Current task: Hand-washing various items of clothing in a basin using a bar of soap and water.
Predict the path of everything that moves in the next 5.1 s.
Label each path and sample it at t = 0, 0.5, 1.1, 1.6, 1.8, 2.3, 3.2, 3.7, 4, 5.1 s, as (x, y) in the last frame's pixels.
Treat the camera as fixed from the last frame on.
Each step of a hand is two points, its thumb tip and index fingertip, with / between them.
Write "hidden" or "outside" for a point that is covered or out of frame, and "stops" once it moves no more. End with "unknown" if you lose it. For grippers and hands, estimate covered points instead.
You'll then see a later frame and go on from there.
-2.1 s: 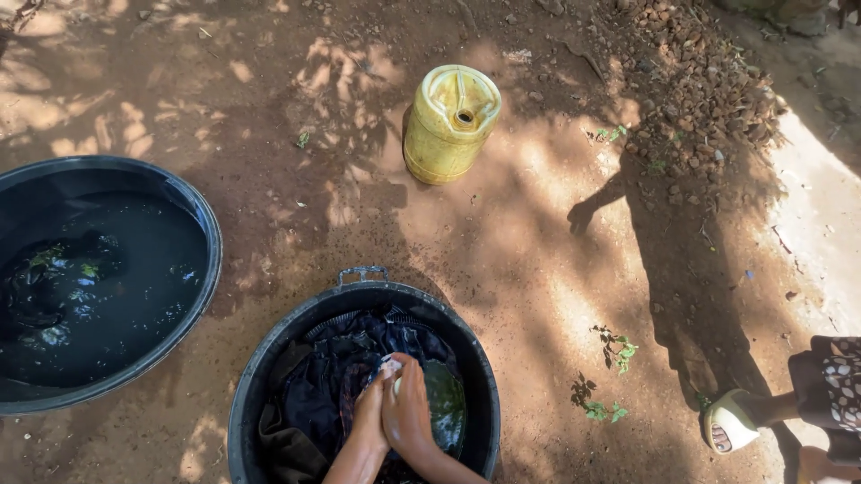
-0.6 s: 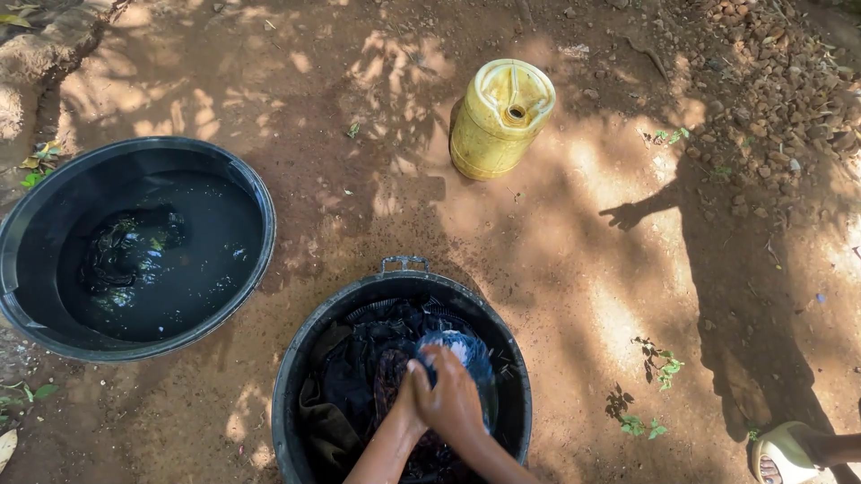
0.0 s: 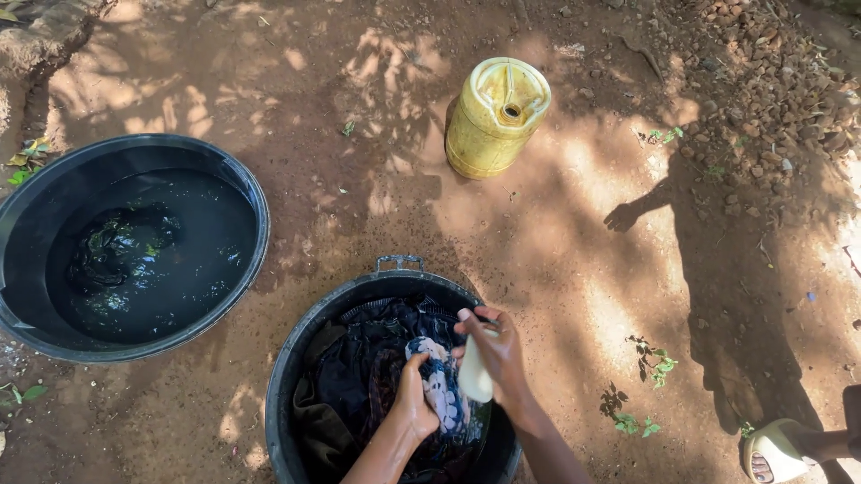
blue and white patterned cloth: (439, 383) (417, 357) (431, 385) (414, 390) (408, 369) (415, 368) (430, 393) (438, 408) (440, 421) (442, 432)
pale bar of soap: (475, 370) hidden hidden (462, 346) (429, 381) (442, 368) hidden hidden hidden (452, 347)
left hand: (431, 350)/(451, 359) (432, 361)/(452, 362) (440, 360)/(438, 398) (434, 339)/(426, 350) (431, 352)/(455, 371) (422, 361)/(441, 370) (413, 366)/(432, 373) (432, 351)/(437, 373) (435, 359)/(454, 373) (437, 360)/(451, 369)
right hand: (461, 321)/(474, 311) (434, 356)/(442, 329) (443, 355)/(441, 362) (449, 342)/(455, 337) (421, 366)/(424, 357) (449, 353)/(451, 352) (443, 349)/(438, 359) (439, 355)/(435, 356) (426, 356)/(433, 349) (444, 334)/(440, 340)

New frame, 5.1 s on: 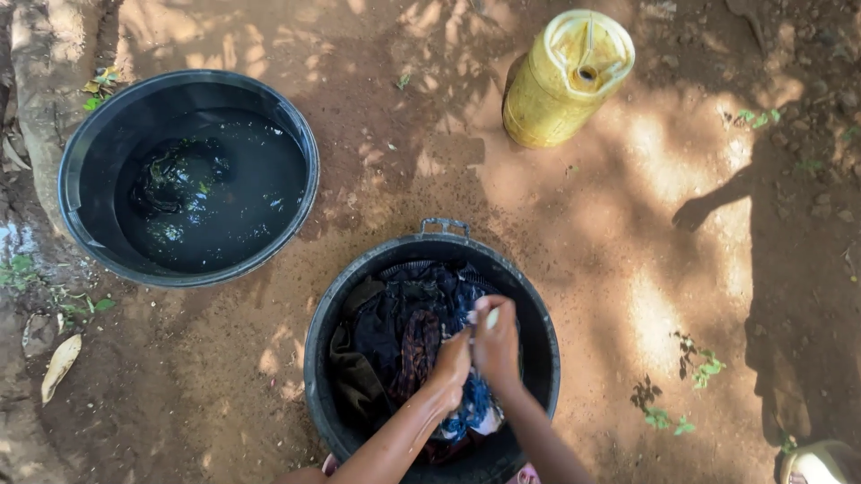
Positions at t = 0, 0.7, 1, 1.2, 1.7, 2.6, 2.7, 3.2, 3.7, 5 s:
blue and white patterned cloth: (471, 401) (478, 346) (486, 391) (488, 367) (439, 350) (471, 372) (482, 364) (470, 365) (505, 356) (464, 369)
pale bar of soap: (491, 320) (449, 372) (462, 359) (469, 351) (488, 331) (484, 337) (483, 337) (481, 341) hidden hidden
left hand: (472, 330)/(486, 342) (477, 328)/(496, 344) (491, 337)/(513, 361) (482, 318)/(489, 336) (474, 342)/(481, 336) (495, 330)/(511, 344) (495, 314)/(524, 340) (470, 316)/(490, 330) (506, 323)/(519, 333) (470, 331)/(484, 346)
right hand: (485, 307)/(479, 311) (454, 353)/(457, 350) (493, 313)/(498, 333) (494, 328)/(506, 323) (473, 321)/(487, 316) (480, 352)/(486, 345) (490, 350)/(496, 337) (468, 327)/(474, 333) (512, 299)/(498, 305) (480, 307)/(479, 317)

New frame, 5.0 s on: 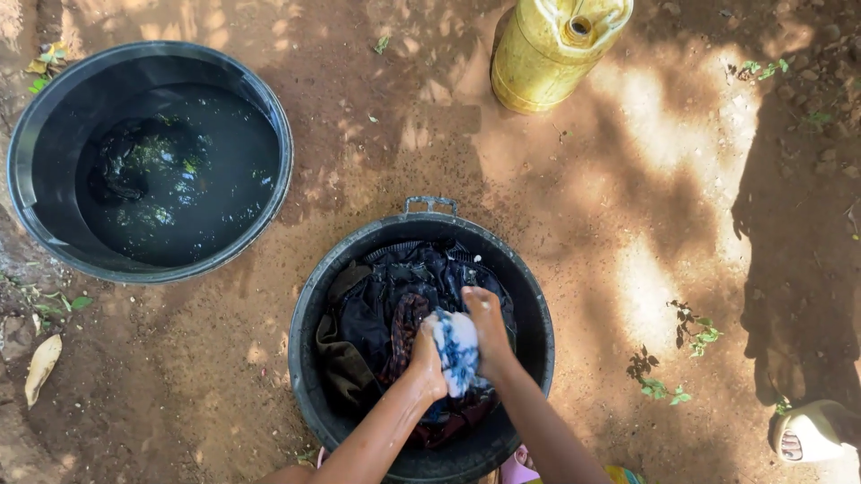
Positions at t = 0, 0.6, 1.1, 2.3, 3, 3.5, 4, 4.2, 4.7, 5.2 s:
blue and white patterned cloth: (456, 350) (426, 319) (465, 290) (490, 338) (502, 335) (488, 340) (521, 294) (585, 273) (772, 294) outside
left hand: (460, 310)/(476, 324) (420, 264)/(447, 279) (380, 260)/(424, 293) (487, 319)/(494, 332) (495, 349)/(530, 325) (517, 374)/(491, 341) (516, 332)/(463, 278) (478, 286)/(436, 269) (405, 252)/(407, 258) (398, 243)/(404, 243)
right hand: (470, 285)/(470, 295) (442, 347)/(433, 302) (466, 305)/(477, 250) (473, 287)/(500, 279) (562, 298)/(480, 250) (464, 330)/(469, 314) (526, 262)/(549, 264) (646, 237)/(628, 258) (799, 319)/(788, 296) outside

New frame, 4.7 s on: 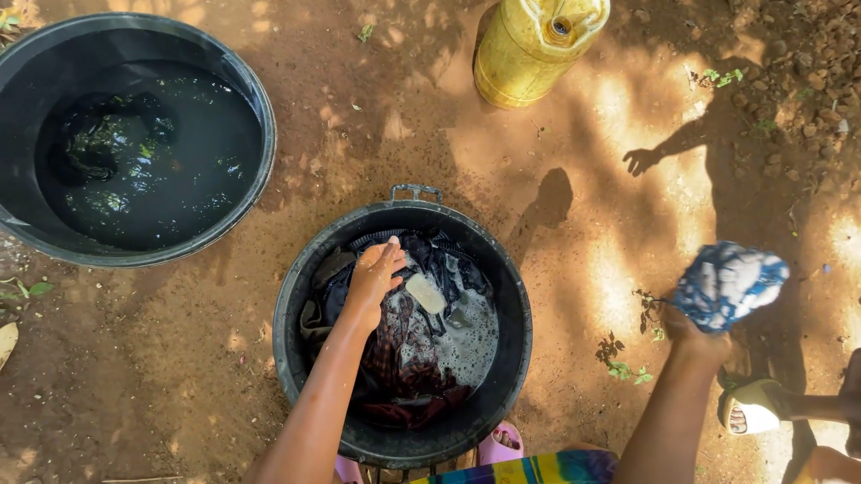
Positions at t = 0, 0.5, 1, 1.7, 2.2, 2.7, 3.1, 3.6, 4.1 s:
blue and white patterned cloth: (728, 285) (810, 340) hidden hidden hidden hidden hidden hidden hidden
pale bar of soap: (425, 293) (425, 293) (425, 293) (423, 343) (422, 368) (436, 361) (456, 351) (574, 358) hidden
grey garment: hidden hidden hidden hidden hidden hidden (423, 330) (532, 292) (431, 304)
left hand: (397, 240)/(397, 246) (391, 230)/(394, 232) (395, 233)/(401, 233) (393, 219)/(408, 228) (384, 216)/(403, 224) (422, 235)/(443, 240) (404, 225)/(423, 230) (433, 344)/(412, 332) (433, 267)/(433, 290)
right hand: (750, 308)/(741, 286) (815, 349)/(802, 320) (731, 294)/(708, 288) (414, 311)/(427, 277) (422, 357)/(435, 347) (398, 362)/(404, 336) (439, 321)/(426, 315) (621, 273)/(631, 278) (437, 350)/(441, 322)

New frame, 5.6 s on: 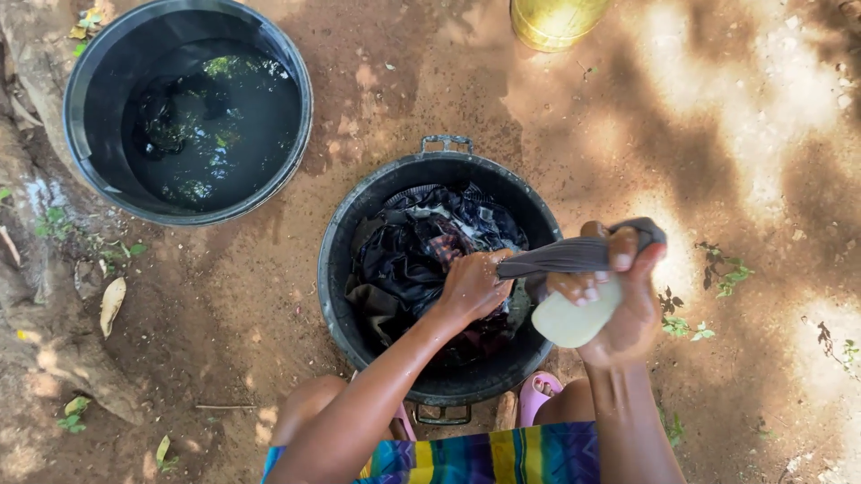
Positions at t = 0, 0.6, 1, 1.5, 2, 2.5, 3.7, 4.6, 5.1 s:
pale bar of soap: (576, 313) (480, 279) (519, 323) (512, 315) (556, 296) hidden (505, 322) (553, 300) (494, 278)
grey garment: (572, 254) (458, 230) (464, 235) (466, 238) (545, 233) (400, 246) (450, 224) (489, 246) (457, 242)
left hand: (512, 268)/(510, 274) (460, 217)/(477, 256) (467, 219)/(447, 194) (498, 291)/(482, 269) (499, 263)/(509, 270) (364, 213)/(364, 249) (422, 185)/(436, 175) (441, 183)/(450, 196) (439, 210)/(442, 223)
right hand: (660, 251)/(623, 267) (445, 274)/(458, 267) (479, 268)/(466, 254) (489, 265)/(474, 249) (568, 239)/(569, 229) (435, 295)/(430, 278) (447, 267)/(473, 229) (573, 231)/(566, 226) (505, 223)/(484, 237)

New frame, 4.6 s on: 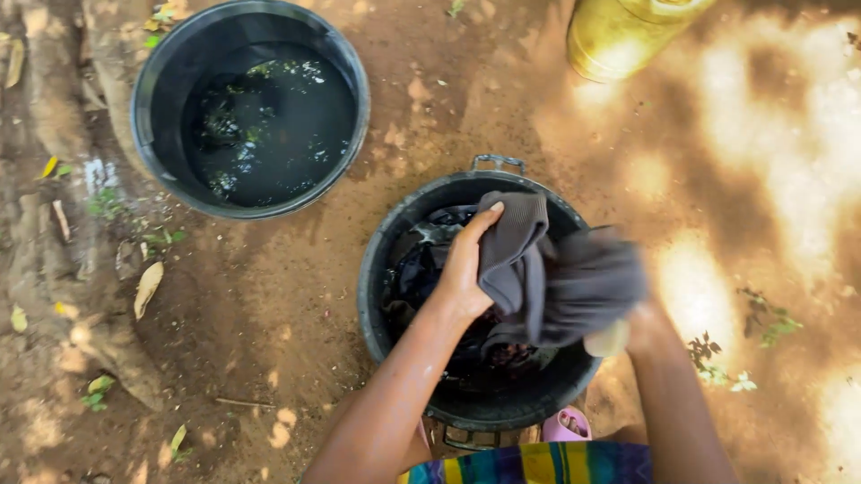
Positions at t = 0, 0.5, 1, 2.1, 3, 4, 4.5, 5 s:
pale bar of soap: (605, 336) (541, 306) (543, 251) hidden hidden hidden (531, 287) (534, 324)
grey garment: (545, 273) (504, 264) (493, 254) (485, 279) (487, 255) (495, 267) (478, 268) (488, 293)
left hand: (505, 206)/(512, 219) (489, 230)/(488, 243) (472, 236)/(446, 233) (492, 295)/(490, 275) (543, 259)/(535, 231) (503, 258)/(497, 254) (539, 255)/(516, 260) (541, 307)/(519, 307)
right hand: (634, 267)/(625, 260) (558, 251)/(532, 262) (537, 266)/(539, 240) (509, 319)/(526, 306) (531, 310)/(550, 291) (550, 279)/(556, 268) (526, 282)/(540, 270) (530, 299)/(537, 298)

